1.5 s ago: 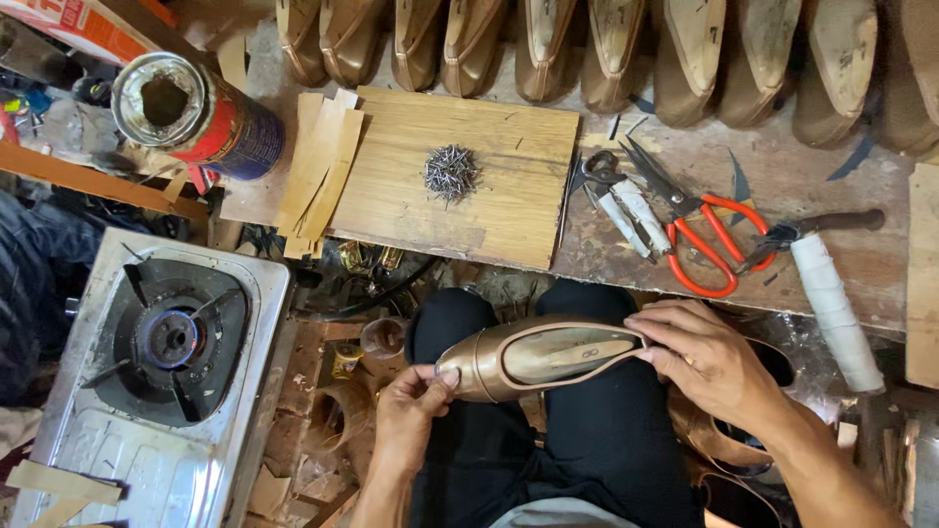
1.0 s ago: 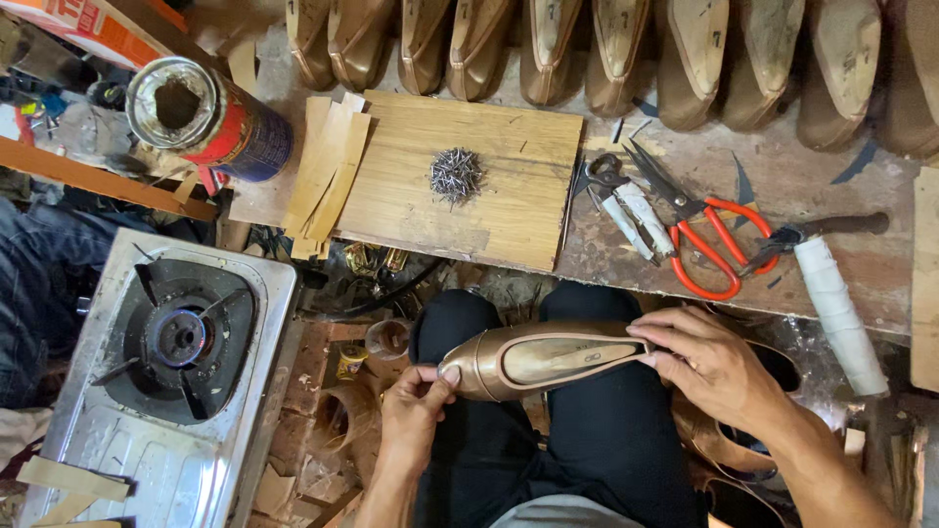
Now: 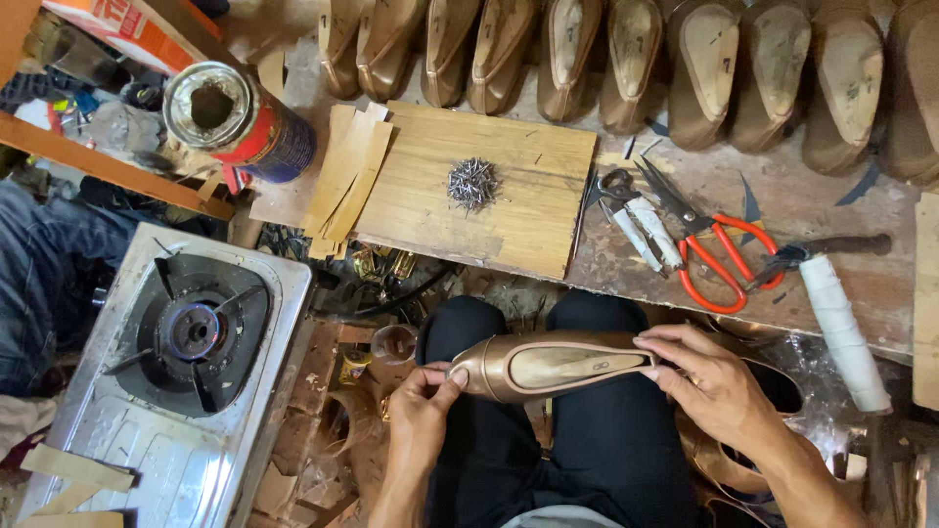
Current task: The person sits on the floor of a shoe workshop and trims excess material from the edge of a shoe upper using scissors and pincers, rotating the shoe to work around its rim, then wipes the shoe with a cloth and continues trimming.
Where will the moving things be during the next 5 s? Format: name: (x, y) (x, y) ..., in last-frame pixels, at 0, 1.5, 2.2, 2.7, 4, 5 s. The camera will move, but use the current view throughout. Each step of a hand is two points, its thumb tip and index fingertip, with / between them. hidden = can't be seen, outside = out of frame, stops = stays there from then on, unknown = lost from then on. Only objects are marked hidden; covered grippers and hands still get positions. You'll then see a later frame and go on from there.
bronze shoe upper on a last: (552, 365) (552, 392) (554, 390) (558, 388) (527, 475) (516, 447)
left hand: (460, 375)/(457, 383) (449, 400)/(448, 405) (444, 395)/(445, 397) (450, 395)/(449, 399) (517, 470)/(523, 419) (495, 407)/(500, 383)
right hand: (652, 374)/(641, 343) (652, 404)/(642, 370) (653, 436)/(644, 394) (659, 402)/(650, 361) (549, 458)/(544, 415) outside

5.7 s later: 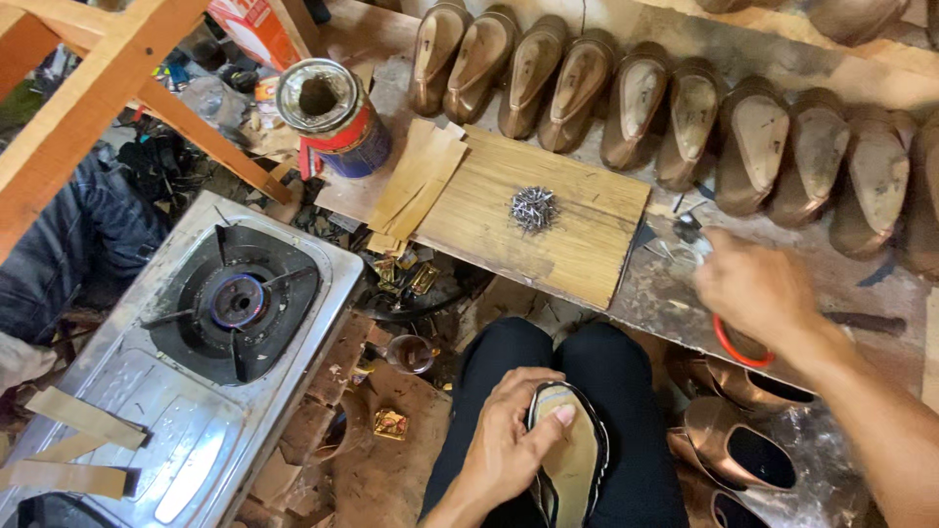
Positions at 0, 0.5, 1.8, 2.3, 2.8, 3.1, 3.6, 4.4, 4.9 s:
bronze shoe upper on a last: (568, 455) (584, 468) outside (601, 520) (611, 477) (606, 476) (616, 489) (588, 480) (589, 480)
pincers with white-wrapped handles: (697, 245) (784, 393) outside outside (685, 486) outside (709, 527) (656, 473) (648, 469)
left hand: (562, 412)/(556, 385) (588, 436)/(580, 403) outside/(674, 521) outside/(656, 486) (633, 485)/(633, 426) (624, 466)/(629, 425) (638, 500)/(649, 453) (603, 440)/(620, 403) (594, 433)/(617, 404)
right hand: (709, 268)/(712, 240) (795, 428)/(778, 350) outside outside/(698, 527) (668, 500)/(678, 506) (693, 523)/outside outside (633, 469)/(658, 505) (626, 468)/(642, 498)

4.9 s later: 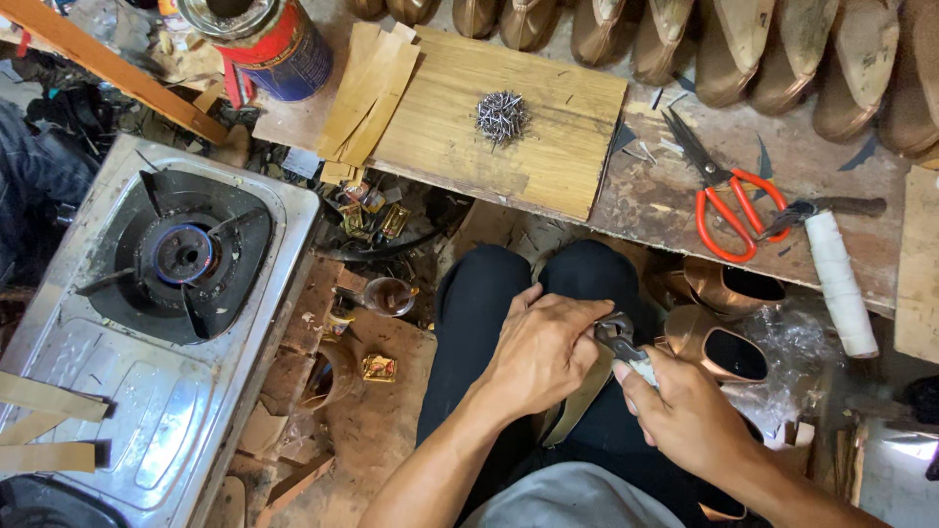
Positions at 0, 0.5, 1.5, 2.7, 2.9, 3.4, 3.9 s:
bronze shoe upper on a last: (581, 384) (588, 402) (568, 414) (557, 395) (545, 385) (546, 362) (554, 316)
pincers with white-wrapped handles: (640, 367) (657, 379) (609, 387) (611, 431) (585, 464) stops
left hand: (583, 339)/(605, 307) (593, 360)/(610, 327) (556, 355)/(573, 321) (536, 354)/(546, 308) (523, 336)/(519, 292) (486, 317)/(481, 259) (502, 308)/(508, 275)
right hand: (617, 371)/(634, 397) (636, 390)/(667, 415) (595, 386)/(599, 400) (605, 427)/(604, 411) (619, 420)/(622, 405) (646, 378)/(586, 359) (596, 392)/(624, 337)

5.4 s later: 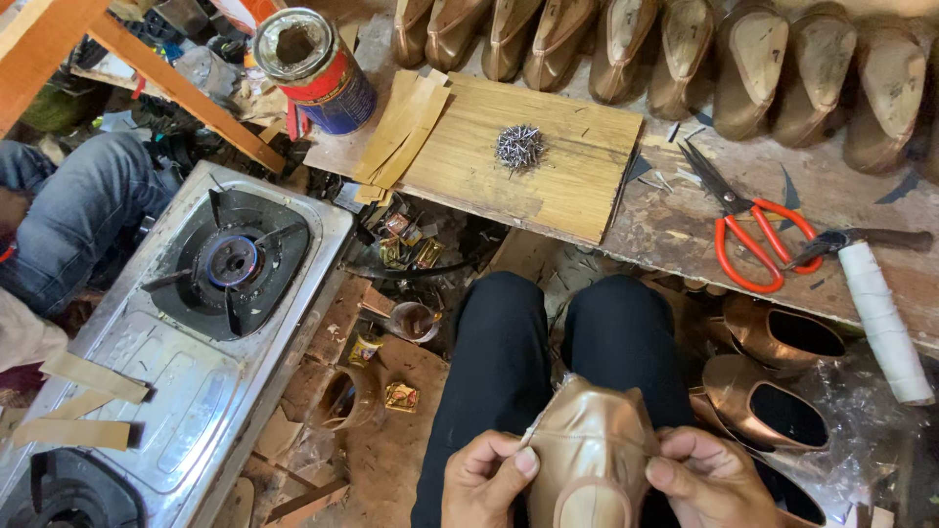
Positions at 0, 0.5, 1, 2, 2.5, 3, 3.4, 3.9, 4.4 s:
bronze shoe upper on a last: (591, 462) (583, 461) (578, 351) (565, 360) (562, 346) stops
pincers with white-wrapped handles: hidden hidden hidden (656, 385) (655, 364) (669, 368) (687, 386) (732, 376) (657, 366)
left hand: (532, 454)/(533, 451) (546, 460)/(572, 451) (593, 408)/(562, 352) (609, 396)/(601, 367) (608, 385)/(599, 351) (613, 392)/(608, 359) (614, 393)/(610, 361) (614, 390)/(608, 353) (612, 387)/(601, 359)
right hand: (660, 466)/(653, 453) (653, 449)/(635, 445) (619, 454)/(621, 428) (660, 396)/(651, 394) (651, 374)/(657, 372) (660, 380)/(670, 398) (684, 397)/(689, 404) (716, 363)/(702, 361) (644, 374)/(649, 401)

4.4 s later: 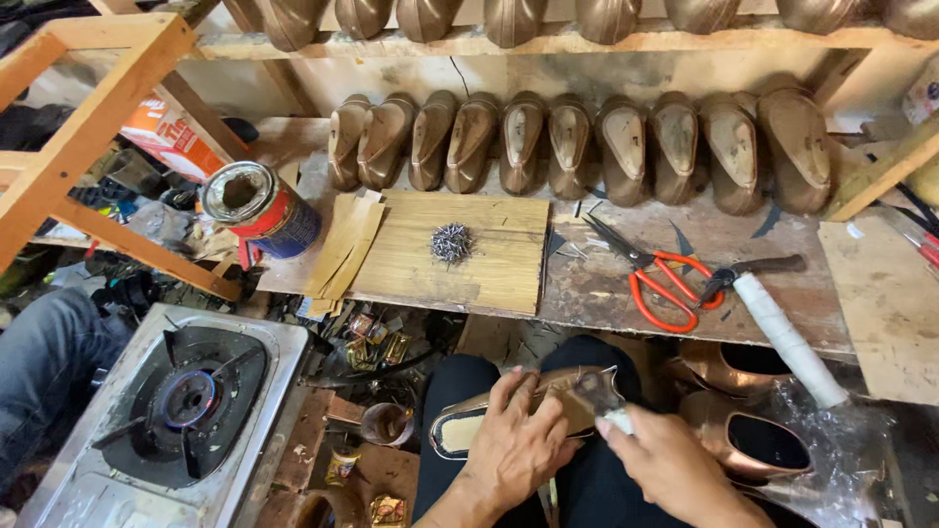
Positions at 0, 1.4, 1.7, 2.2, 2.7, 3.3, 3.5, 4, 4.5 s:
bronze shoe upper on a last: (525, 414) (527, 400) (532, 416) (541, 423) (522, 395) (531, 394) (530, 390) (521, 385) (529, 385)
pincers with white-wrapped handles: (613, 414) (533, 500) (560, 521) outside (528, 477) (555, 475) (560, 464) (544, 448) (558, 453)
left hand: (575, 444)/(560, 418) (480, 466)/(466, 428) (498, 494)/(492, 464) (506, 504)/(499, 472) (475, 462)/(471, 423) (492, 459)/(488, 413) (498, 460)/(494, 416) (480, 434)/(483, 398) (495, 422)/(489, 385)
right hand: (601, 424)/(613, 450) (534, 513)/(517, 485) outside/(552, 513) outside/(555, 494) (529, 487)/(534, 472) (556, 487)/(554, 479) (561, 488)/(546, 451) (549, 463)/(542, 437) (571, 479)/(561, 444)

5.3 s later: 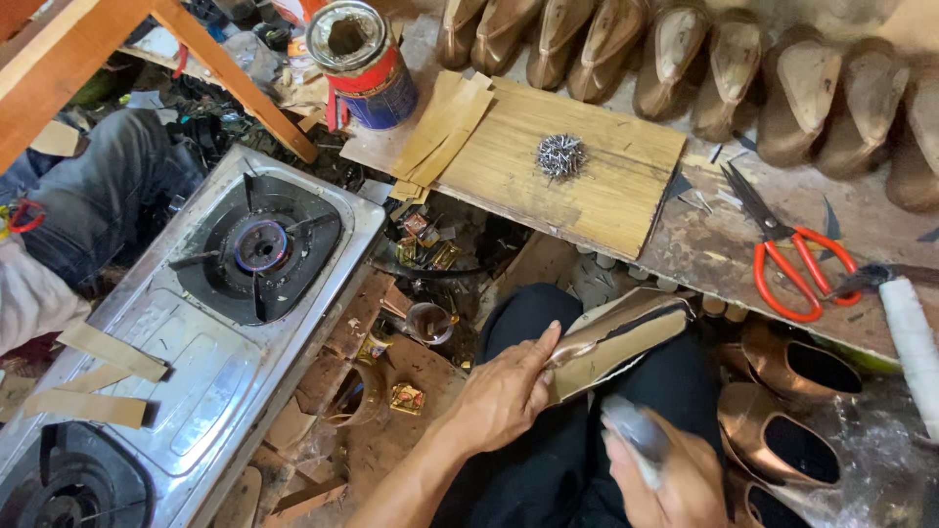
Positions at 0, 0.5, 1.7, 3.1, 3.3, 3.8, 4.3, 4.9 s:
bronze shoe upper on a last: (609, 345) (606, 341) (608, 401) (606, 417) (633, 419) (578, 429) (636, 465) (624, 462)
pincers with white-wrapped handles: (638, 440) (588, 394) (692, 509) (712, 517) (746, 482) (706, 489) (711, 448) (696, 434)
left hand: (537, 382)/(552, 319) (536, 384)/(553, 319) (555, 370)/(548, 324) (540, 372)/(557, 357) (531, 372)/(550, 337) (601, 399)/(582, 348) (664, 447)/(645, 364) (663, 433)/(660, 361)
right hand: (610, 442)/(605, 413) (588, 416)/(606, 417) (649, 489)/(689, 445) (636, 498)/(662, 449) (637, 487)/(654, 438) (677, 505)/(673, 478) (724, 478)/(699, 415) (728, 477)/(697, 400)

